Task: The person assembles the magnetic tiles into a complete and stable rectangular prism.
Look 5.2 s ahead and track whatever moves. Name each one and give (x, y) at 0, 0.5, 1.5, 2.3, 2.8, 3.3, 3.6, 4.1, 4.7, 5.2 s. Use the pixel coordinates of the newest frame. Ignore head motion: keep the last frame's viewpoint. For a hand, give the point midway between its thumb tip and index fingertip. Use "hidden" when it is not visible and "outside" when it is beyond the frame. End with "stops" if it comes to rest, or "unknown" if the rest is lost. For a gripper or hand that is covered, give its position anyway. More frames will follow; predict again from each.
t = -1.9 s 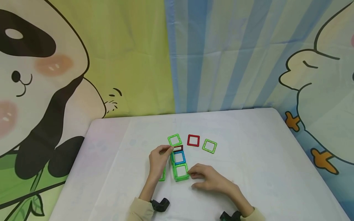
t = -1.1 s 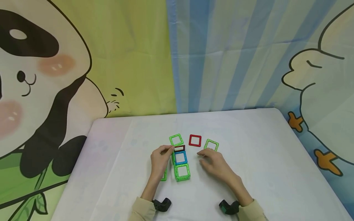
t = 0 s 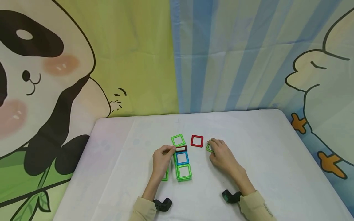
green square magnetic tile: (211, 147) (212, 148) (207, 148) (196, 154) (192, 153) (191, 153) stops
right hand: (211, 147) (212, 147) (203, 149) (194, 154) (190, 153) (189, 153) (188, 153) (187, 154) (187, 154) (189, 149)

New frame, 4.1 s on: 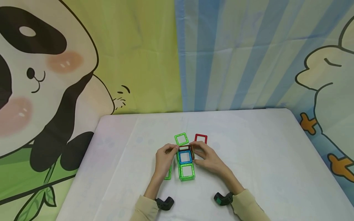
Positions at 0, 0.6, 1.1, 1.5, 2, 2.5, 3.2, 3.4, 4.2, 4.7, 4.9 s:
red square magnetic tile: (201, 139) (201, 139) (201, 139) (200, 140) (199, 140) (200, 140) (201, 144) (201, 144) (204, 145) (204, 151) (203, 154)
right hand: (190, 153) (190, 153) (193, 148) (195, 142) (195, 140) (197, 142) (199, 143) (200, 143) (202, 144) (203, 151) (202, 155)

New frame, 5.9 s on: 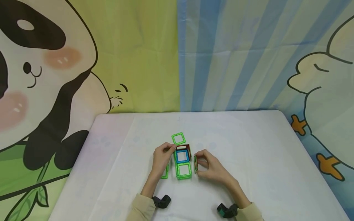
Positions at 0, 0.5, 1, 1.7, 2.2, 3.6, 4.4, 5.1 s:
magnetic tile box assembly: (183, 162) (183, 162) (183, 162) (184, 162) (184, 162) (186, 155) stops
green square magnetic tile: (190, 152) (190, 152) (190, 152) (190, 152) (190, 151) (180, 147) stops
red square magnetic tile: (196, 164) (194, 165) (192, 166) (192, 166) (192, 166) (193, 149) (192, 147) (191, 147)
left hand: (175, 147) (175, 147) (175, 147) (175, 146) (175, 145) (171, 155) stops
right hand: (195, 165) (192, 167) (192, 167) (191, 168) (189, 168) (198, 152) (198, 149) (197, 154)

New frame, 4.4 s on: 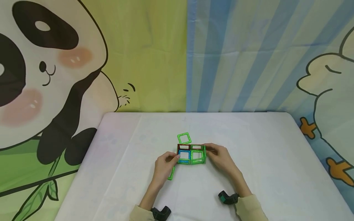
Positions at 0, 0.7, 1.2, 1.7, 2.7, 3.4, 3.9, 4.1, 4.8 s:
green square magnetic tile: (171, 173) (171, 173) (168, 172) (170, 173) (185, 164) (197, 152) (199, 151) stops
left hand: (178, 157) (178, 157) (170, 171) (168, 172) (187, 165) (199, 153) stops

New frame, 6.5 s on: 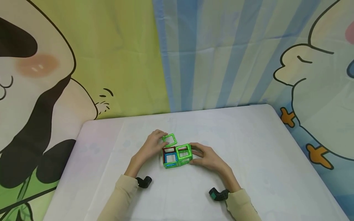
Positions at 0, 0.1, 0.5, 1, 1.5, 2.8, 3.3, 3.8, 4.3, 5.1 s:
green square magnetic tile: (169, 140) (170, 140) (170, 140) (169, 141) (165, 142) (155, 149) (166, 153) (169, 155) stops
left hand: (167, 139) (167, 139) (169, 140) (170, 140) (166, 141) (156, 150) (167, 154) (171, 157) stops

